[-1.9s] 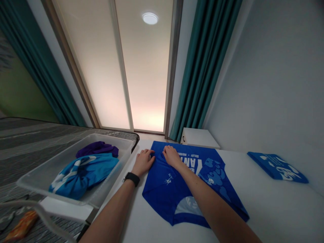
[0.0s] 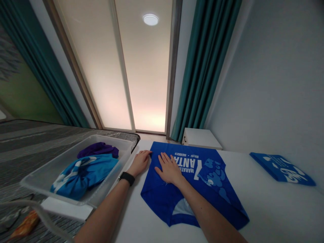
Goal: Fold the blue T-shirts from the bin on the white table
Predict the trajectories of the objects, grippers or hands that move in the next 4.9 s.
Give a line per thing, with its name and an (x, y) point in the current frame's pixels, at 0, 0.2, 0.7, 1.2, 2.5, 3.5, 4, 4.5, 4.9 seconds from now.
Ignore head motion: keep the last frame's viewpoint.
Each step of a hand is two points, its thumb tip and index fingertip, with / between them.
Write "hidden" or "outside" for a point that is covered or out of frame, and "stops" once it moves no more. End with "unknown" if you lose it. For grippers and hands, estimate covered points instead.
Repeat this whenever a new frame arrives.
left hand: (148, 157)/(153, 153) (149, 155)/(152, 153) (152, 152)/(152, 154) (151, 151)/(151, 152) (156, 173)/(159, 159) (156, 174)/(158, 161) (157, 178)/(159, 163) (159, 177)/(161, 164) (170, 192)/(172, 174)

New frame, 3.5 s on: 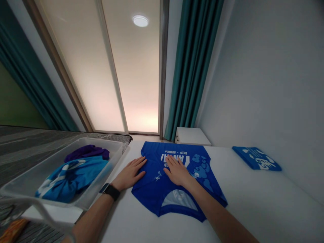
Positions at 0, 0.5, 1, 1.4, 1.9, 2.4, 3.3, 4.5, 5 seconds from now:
royal blue Yantai Marathon T-shirt: (176, 170) (176, 172) (177, 172) (177, 172) (177, 178) stops
left hand: (145, 172)/(148, 160) (147, 175)/(149, 162) (148, 175)/(150, 162) (159, 187)/(161, 171) (156, 196)/(159, 178) (156, 197)/(159, 179) (162, 200)/(165, 181) (144, 165)/(145, 157) (142, 169)/(144, 160)
right hand: (164, 168)/(166, 158) (184, 187)/(186, 171) (186, 187)/(187, 171) unknown

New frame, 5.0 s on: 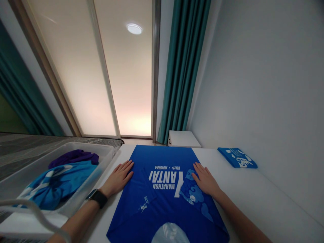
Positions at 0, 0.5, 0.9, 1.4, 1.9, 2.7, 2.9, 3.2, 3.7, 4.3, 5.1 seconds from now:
left hand: (133, 172)/(135, 163) (132, 176)/(134, 166) (132, 174)/(134, 165) (136, 165)/(137, 159) (134, 150)/(136, 149) (138, 144)/(139, 146) (139, 144)/(139, 146) (139, 141)/(140, 143) (157, 160)/(156, 164) stops
right hand: (192, 174)/(194, 165) (194, 178)/(196, 168) (191, 176)/(192, 166) (175, 169)/(175, 160) (173, 164)/(172, 159) stops

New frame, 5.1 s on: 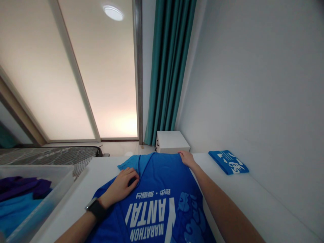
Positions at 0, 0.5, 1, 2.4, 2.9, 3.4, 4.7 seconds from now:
left hand: (139, 179)/(138, 182) (138, 179)/(138, 182) (138, 180)/(138, 183) (121, 168)/(121, 166) (132, 165)/(133, 161) (137, 173)/(138, 168) (138, 173)/(139, 173)
right hand: (181, 153)/(177, 153) (181, 152)/(178, 154) (175, 175)/(173, 178) (173, 184)/(171, 184) (174, 184)/(171, 184) (174, 183)/(171, 182) (176, 163)/(178, 163)

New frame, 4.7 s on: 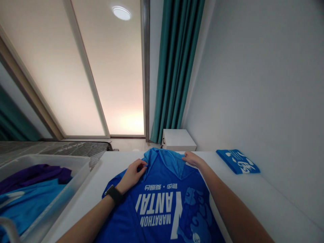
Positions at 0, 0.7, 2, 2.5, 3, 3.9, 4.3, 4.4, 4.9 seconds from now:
left hand: (146, 167)/(147, 166) (128, 132)/(127, 130) (120, 158)/(118, 163) (119, 164)/(119, 165) (118, 170)/(120, 170) (119, 170)/(119, 173) (125, 172)/(123, 170) (127, 171)/(127, 170) (122, 170)/(124, 172)
right hand: (182, 159)/(184, 160) (187, 131)/(188, 132) (190, 156)/(189, 160) (192, 162)/(190, 162) (194, 168)/(192, 167) (192, 167)/(190, 168) (192, 166)/(192, 167) (192, 166)/(191, 168) (194, 168)/(192, 168)

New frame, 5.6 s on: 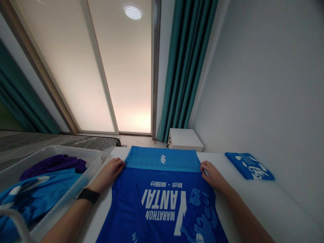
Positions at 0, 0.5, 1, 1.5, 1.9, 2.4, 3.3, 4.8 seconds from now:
left hand: (125, 166)/(125, 168) (126, 163)/(125, 162) (126, 163)/(127, 161) (127, 163)/(127, 163) (127, 164)/(127, 164) (127, 164)/(127, 164) (127, 167)/(128, 165) (120, 163)/(124, 163)
right hand: (204, 172)/(201, 173) (201, 166)/(204, 171) (200, 166)/(202, 169) (203, 166)/(201, 166) (202, 168)/(201, 169) (203, 168)/(202, 169) (202, 166)/(198, 166) (124, 169)/(127, 168)

